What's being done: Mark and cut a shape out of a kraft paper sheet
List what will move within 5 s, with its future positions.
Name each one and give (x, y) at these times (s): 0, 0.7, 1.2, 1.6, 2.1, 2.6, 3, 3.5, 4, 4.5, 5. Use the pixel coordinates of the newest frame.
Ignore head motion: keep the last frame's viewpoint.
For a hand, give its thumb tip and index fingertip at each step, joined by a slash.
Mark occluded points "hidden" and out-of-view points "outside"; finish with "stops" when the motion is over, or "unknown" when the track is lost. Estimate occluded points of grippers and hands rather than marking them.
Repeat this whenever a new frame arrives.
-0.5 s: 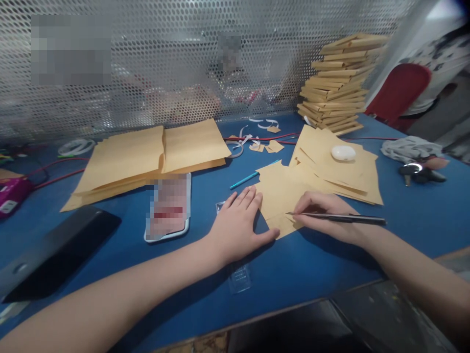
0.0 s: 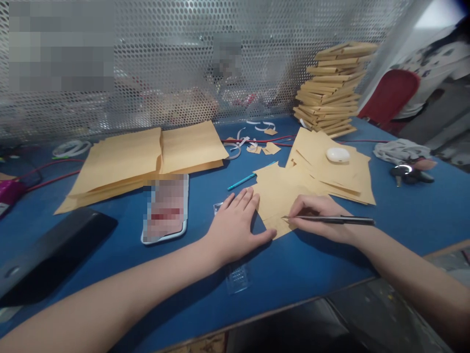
metal utility knife: (330, 220) (332, 220) (335, 219) (338, 219) (342, 220) (341, 232) (341, 235) (341, 244) (341, 248) (340, 258) (365, 238)
right hand: (292, 220)/(295, 221) (294, 221)/(298, 222) (298, 221)/(301, 223) (299, 223)/(304, 223) (299, 221)/(305, 222) (298, 221)/(305, 224) (297, 224)/(302, 226) (297, 228)/(305, 231) (298, 229)/(305, 232) (297, 234)/(306, 234) (304, 219)/(312, 222)

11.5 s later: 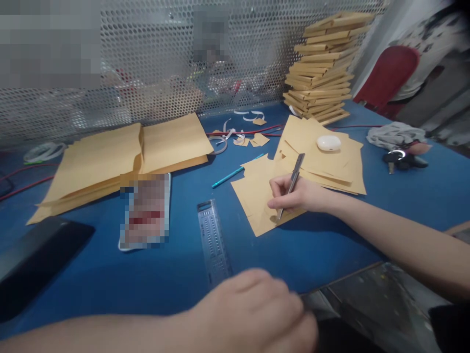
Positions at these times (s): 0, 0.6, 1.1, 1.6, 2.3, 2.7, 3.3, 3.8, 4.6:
left hand: outside/(299, 303) (283, 312)/(284, 249) (281, 310)/(283, 248) (281, 310)/(283, 248) (280, 310)/(283, 248) (281, 311)/(282, 248) (283, 311)/(282, 249) (281, 288)/(273, 236) (278, 283)/(275, 234)

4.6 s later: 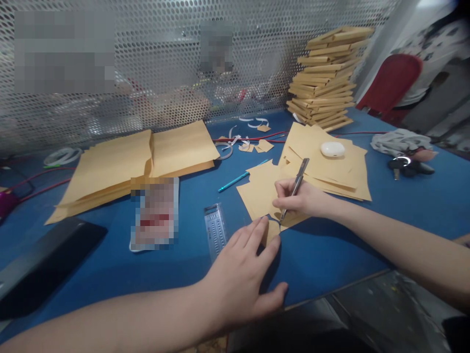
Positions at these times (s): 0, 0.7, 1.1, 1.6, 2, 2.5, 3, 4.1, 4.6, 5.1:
metal utility knife: (295, 190) (298, 193) (308, 191) (298, 198) (296, 212) (312, 179) (289, 141) (306, 171) (282, 184) (328, 163)
notched kraft paper sheet: (270, 195) (270, 195) (270, 195) (270, 195) (270, 195) (270, 195) (270, 195) (276, 203) (245, 205) (246, 207)
small kraft paper cutout: (272, 229) (269, 236) (263, 239) (263, 239) (263, 238) (271, 189) (264, 143) stops
left hand: (283, 287)/(280, 239) (280, 278)/(270, 240) (277, 276)/(264, 272) (276, 275)/(265, 271) (277, 275)/(266, 269) (274, 267)/(263, 262) (271, 264)/(259, 256) (279, 271)/(279, 250) (278, 271)/(279, 239) (278, 272)/(278, 240)
right hand: (274, 205)/(287, 202) (269, 217)/(284, 212) (271, 193)/(272, 205) (275, 218)/(265, 215) (273, 236)/(270, 229) (279, 187)/(283, 185) (274, 146)/(279, 145) (291, 174)/(301, 168) (264, 178)/(278, 176) (301, 155)/(283, 168)

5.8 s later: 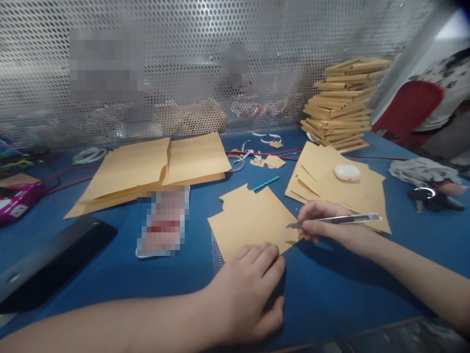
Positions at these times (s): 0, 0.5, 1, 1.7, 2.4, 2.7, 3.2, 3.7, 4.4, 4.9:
metal utility knife: (334, 221) (340, 237) (337, 239) (338, 243) (342, 242) (344, 242) (348, 240) (338, 242) (338, 255) (339, 256)
right hand: (300, 224)/(301, 225) (305, 242)/(305, 243) (303, 245)/(304, 248) (306, 248)/(302, 249) (309, 250)/(305, 250) (309, 250)/(306, 250) (312, 249)/(311, 251) (296, 234)/(296, 235) (295, 244)/(297, 248) (295, 243)/(296, 248)

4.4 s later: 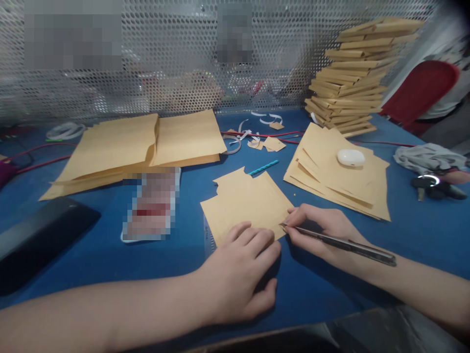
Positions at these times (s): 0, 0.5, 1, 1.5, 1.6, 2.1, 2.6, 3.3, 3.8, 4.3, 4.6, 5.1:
metal utility knife: (336, 242) (337, 244) (335, 248) (335, 249) (336, 249) (340, 253) (337, 264) (348, 253) (334, 207) (316, 197) (308, 193) (306, 193)
right hand: (291, 230)/(293, 234) (291, 229)/(292, 234) (290, 232)/(290, 236) (292, 233)/(291, 235) (292, 233)/(292, 235) (293, 235)/(293, 239) (292, 238)/(293, 240) (296, 231)/(296, 236) (287, 211)/(293, 211) (280, 214)/(296, 211) (277, 211)/(294, 208) (279, 210)/(293, 207)

